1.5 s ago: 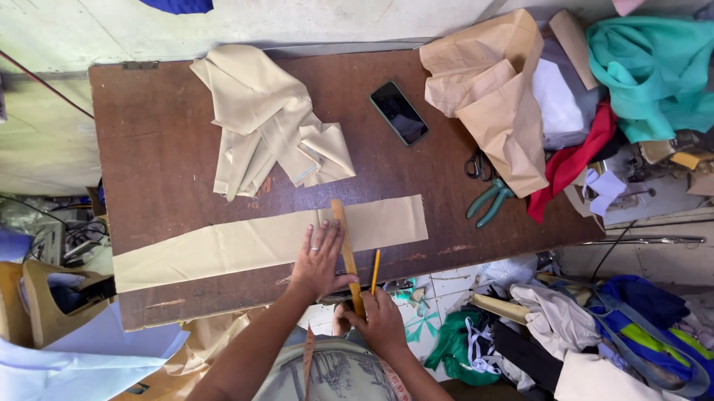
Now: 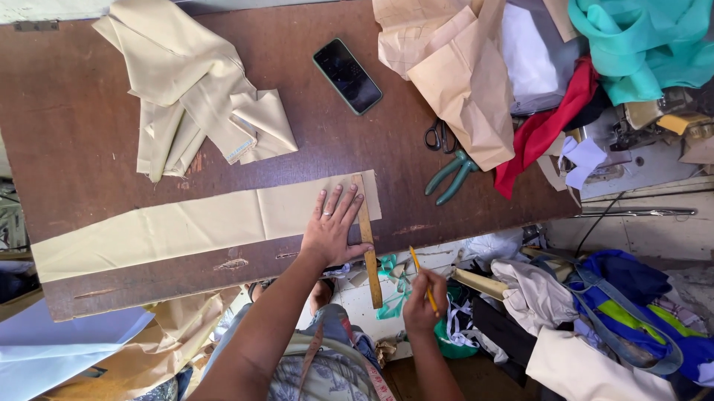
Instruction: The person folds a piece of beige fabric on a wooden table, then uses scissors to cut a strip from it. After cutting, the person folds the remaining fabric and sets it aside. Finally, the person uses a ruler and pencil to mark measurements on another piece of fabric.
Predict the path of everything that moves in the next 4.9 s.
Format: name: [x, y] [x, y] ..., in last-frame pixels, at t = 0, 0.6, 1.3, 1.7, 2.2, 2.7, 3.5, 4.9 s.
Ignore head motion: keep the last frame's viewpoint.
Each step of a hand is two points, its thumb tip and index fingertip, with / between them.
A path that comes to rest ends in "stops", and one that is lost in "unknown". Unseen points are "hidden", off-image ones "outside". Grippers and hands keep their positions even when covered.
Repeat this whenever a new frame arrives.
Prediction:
wooden ruler: [368, 241] [369, 239] [369, 239] [369, 238] [368, 240] [297, 256] [280, 254] [282, 245]
yellow pencil: [424, 281] [391, 190] [399, 189] [396, 183] [386, 208] [329, 299] [315, 209] [303, 293]
left hand: [374, 248]/[362, 196] [374, 248]/[363, 194] [375, 247]/[364, 194] [375, 247]/[364, 193] [375, 248]/[364, 195] [306, 262]/[285, 210] [287, 266]/[271, 209] [275, 249]/[255, 204]
right hand: [419, 276]/[423, 266] [383, 183]/[383, 180] [383, 182]/[381, 175] [379, 177]/[378, 174] [378, 194]/[373, 185] [313, 299]/[319, 285] [298, 201]/[296, 196] [290, 294]/[303, 277]

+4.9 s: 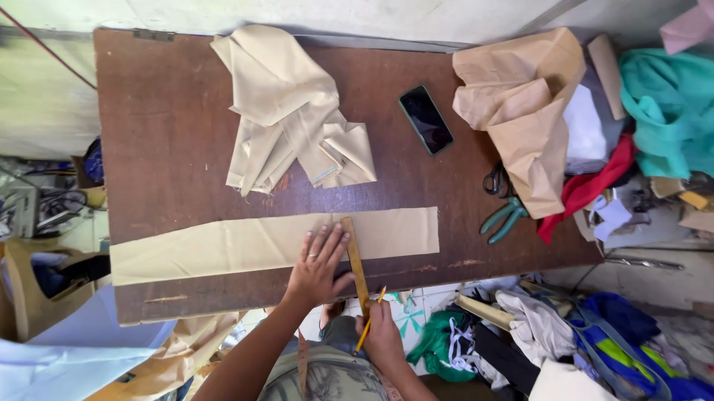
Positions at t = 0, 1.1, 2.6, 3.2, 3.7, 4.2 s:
wooden ruler: [358, 273] [398, 226] [388, 216] stops
yellow pencil: [370, 320] [457, 232] [450, 223] [418, 198] [375, 196] [450, 194]
left hand: [356, 278]/[344, 235] [379, 246]/[362, 232] [376, 238]/[354, 218] [397, 243]/[382, 217] [392, 242]/[379, 221] [381, 246]/[378, 217]
right hand: [358, 320]/[370, 304] [450, 228]/[450, 215] [443, 217]/[444, 206] [402, 202]/[400, 199] [364, 202]/[365, 203] [434, 199]/[435, 200]

